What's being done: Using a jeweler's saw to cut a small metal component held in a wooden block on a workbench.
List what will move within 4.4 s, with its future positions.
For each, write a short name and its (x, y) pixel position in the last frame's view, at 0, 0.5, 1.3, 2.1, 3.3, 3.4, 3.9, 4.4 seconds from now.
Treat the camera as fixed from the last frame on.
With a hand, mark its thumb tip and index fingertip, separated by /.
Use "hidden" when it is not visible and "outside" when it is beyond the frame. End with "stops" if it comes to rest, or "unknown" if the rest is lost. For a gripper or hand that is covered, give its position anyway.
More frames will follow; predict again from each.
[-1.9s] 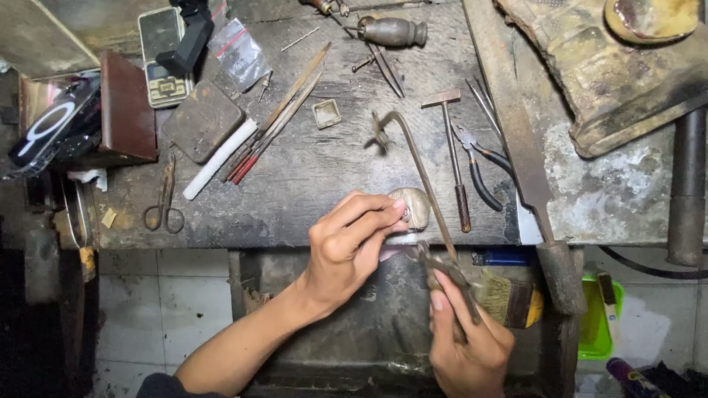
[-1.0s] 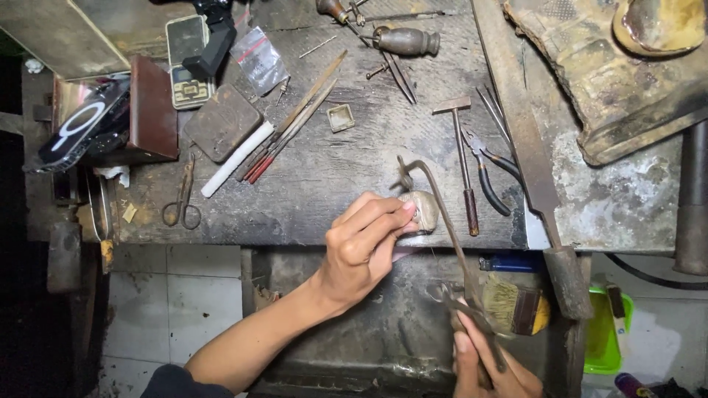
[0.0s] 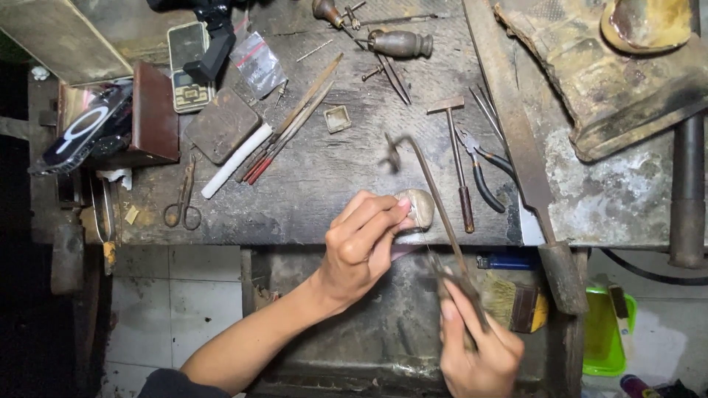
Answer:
jeweler's saw: (454, 241) (451, 235) (452, 245) (456, 258) (482, 256) (492, 256) (547, 238) (553, 227)
small silver ring: (412, 211) (410, 212) (409, 212) (411, 212) (404, 214) (401, 213) (381, 216) (373, 213)
left hand: (406, 217)/(409, 208) (406, 215)/(409, 208) (407, 215)/(406, 210) (408, 217)/(407, 213) (402, 219)/(403, 207) (400, 219)/(399, 205) (386, 235)/(374, 197) (375, 230)/(369, 202)
right hand: (449, 302)/(450, 283) (443, 300)/(448, 278) (447, 306)/(449, 284) (453, 316)/(459, 297) (463, 315)/(480, 289) (457, 311)/(473, 293) (468, 282)/(491, 267) (471, 277)/(493, 263)

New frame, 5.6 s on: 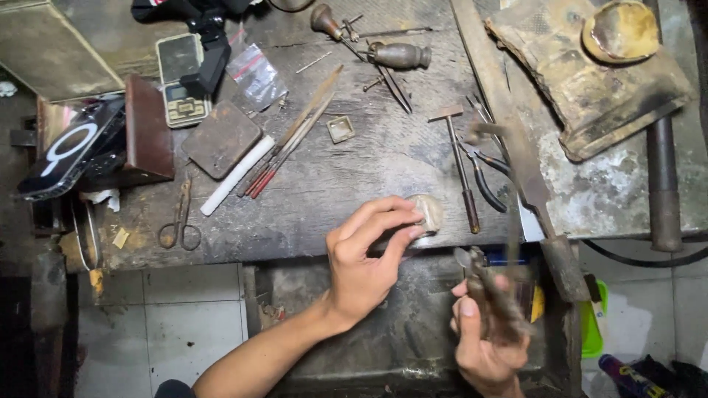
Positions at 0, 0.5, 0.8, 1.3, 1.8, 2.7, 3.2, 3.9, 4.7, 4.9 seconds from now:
jeweler's saw: (513, 234) (425, 238) (421, 237) (413, 239) (413, 239) (429, 265) (444, 226) (459, 223) (454, 224) (454, 237)
left hand: (419, 225)/(419, 216) (415, 226)/(410, 219) (410, 222)/(407, 225) (404, 221)/(414, 223) (406, 220)/(417, 223) (403, 218)/(409, 223) (409, 218)/(411, 218) stops
right hand: (467, 303)/(499, 275) (448, 288)/(444, 265) (446, 286)/(444, 261) (444, 283)/(440, 260) (445, 281)/(440, 262) (444, 303)/(447, 282) (447, 283)/(443, 282) (449, 284)/(452, 265) (444, 285)/(448, 266) (449, 295)/(450, 277)

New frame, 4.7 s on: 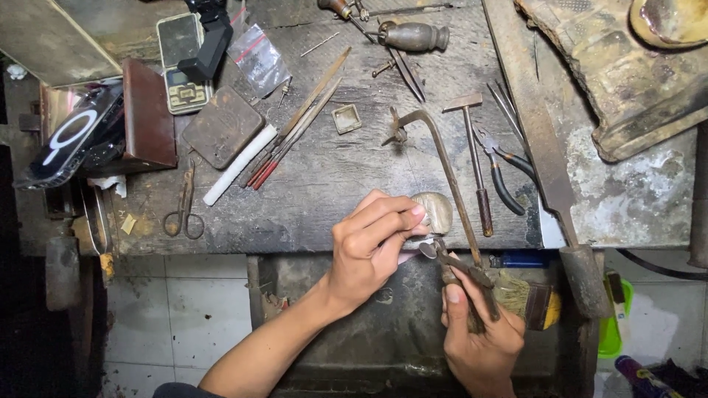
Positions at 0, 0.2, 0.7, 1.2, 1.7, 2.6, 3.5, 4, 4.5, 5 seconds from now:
jeweler's saw: (467, 226) (466, 239) (475, 257) (466, 224) (469, 269) (458, 232) (456, 225) (463, 264) (467, 231) (454, 224)
right hand: (452, 289)/(457, 270) (456, 300)/(459, 281) (470, 315)/(469, 292) (454, 289)/(458, 268) (467, 328)/(468, 301) (456, 296)/(462, 278) (457, 292)/(460, 270) (460, 318)/(465, 303) (465, 299)/(469, 280) (454, 293)/(458, 272)

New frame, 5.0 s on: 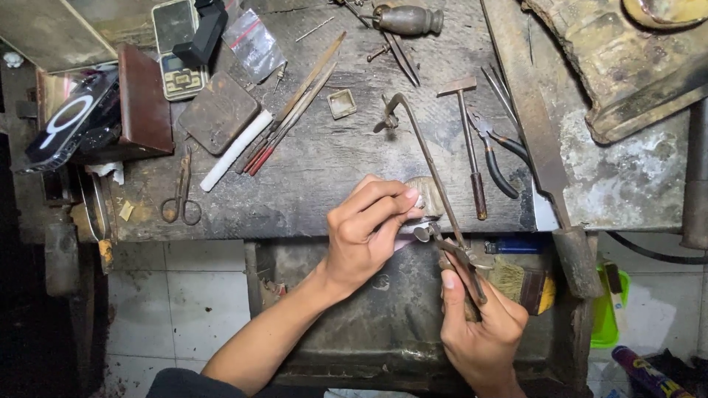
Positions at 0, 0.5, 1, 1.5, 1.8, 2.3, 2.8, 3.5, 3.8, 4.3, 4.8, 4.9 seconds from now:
jeweler's saw: (448, 207) (449, 221) (462, 223) (451, 213) (449, 210) (447, 208) (459, 248) (455, 209) (450, 208) (447, 208) (445, 221) (450, 227)
right hand: (448, 274)/(452, 253) (452, 283)/(455, 269) (464, 289)/(461, 286) (455, 274)/(454, 259) (452, 273)/(453, 258) (452, 274)/(453, 256) (458, 296)/(464, 284) (460, 275)/(459, 271) (455, 272)/(455, 259) (453, 272)/(453, 266) (455, 283)/(455, 274) (455, 288)/(459, 275)

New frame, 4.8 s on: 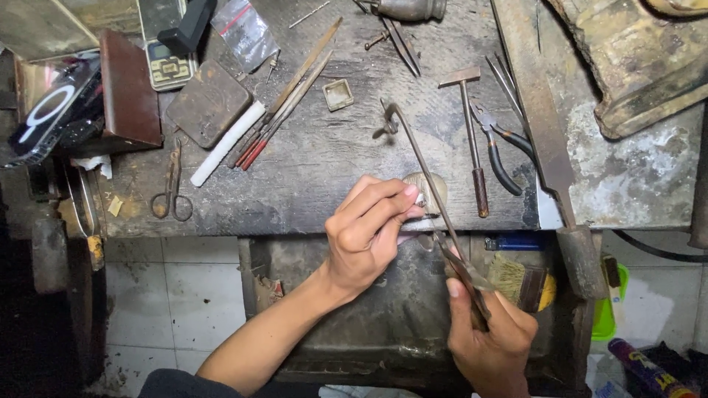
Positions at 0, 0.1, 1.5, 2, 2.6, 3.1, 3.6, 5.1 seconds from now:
jeweler's saw: (446, 218) (451, 225) (467, 248) (452, 217) (444, 231) (501, 241) (519, 197) (499, 186)
small silver ring: (419, 199) (420, 199) (420, 200) (420, 199) (419, 198) (417, 199) (396, 198) (323, 197)
left hand: (414, 201)/(418, 194) (412, 200)/(417, 193) (413, 199)/(416, 198) (418, 199)/(417, 194) (416, 198)/(417, 195) (418, 207)/(414, 185) (397, 211)/(387, 172) (326, 211)/(316, 185)
right hand: (456, 282)/(455, 273) (456, 288)/(459, 274) (466, 303)/(473, 287) (461, 277)/(460, 283) (458, 284)/(467, 264) (493, 296)/(506, 276) (534, 246)/(562, 237) (542, 226)/(575, 209)

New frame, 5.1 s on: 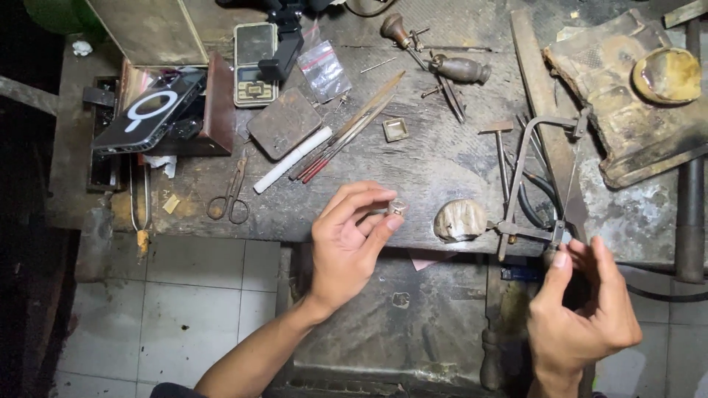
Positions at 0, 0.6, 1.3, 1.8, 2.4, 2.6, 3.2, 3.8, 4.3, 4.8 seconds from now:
jeweler's saw: (533, 216) (539, 214) (548, 241) (428, 273) (480, 267) (528, 257) (553, 248) (498, 241) (494, 247) (491, 247)
small silver ring: (397, 208) (416, 219) (416, 219) (416, 219) (416, 219) (416, 219) (474, 213) stops
white wax candle stick: (293, 159) (293, 159) (294, 161) (381, 259) (305, 148) stops
left hand: (399, 220)/(394, 197) (410, 233)/(407, 221) (262, 193)/(269, 174) (346, 294)/(364, 288) (288, 178)/(281, 155) (390, 227)/(406, 204) (471, 223)/(471, 206) (466, 223)/(472, 207) stops
right hand: (570, 250)/(598, 236) (537, 275)/(564, 255) (484, 324)/(497, 302) (418, 328)/(426, 302) (447, 328)/(461, 304) (474, 320)/(489, 298) (488, 321)/(516, 281) (485, 301)/(486, 285) (487, 306)/(485, 289) (481, 310)/(477, 297)

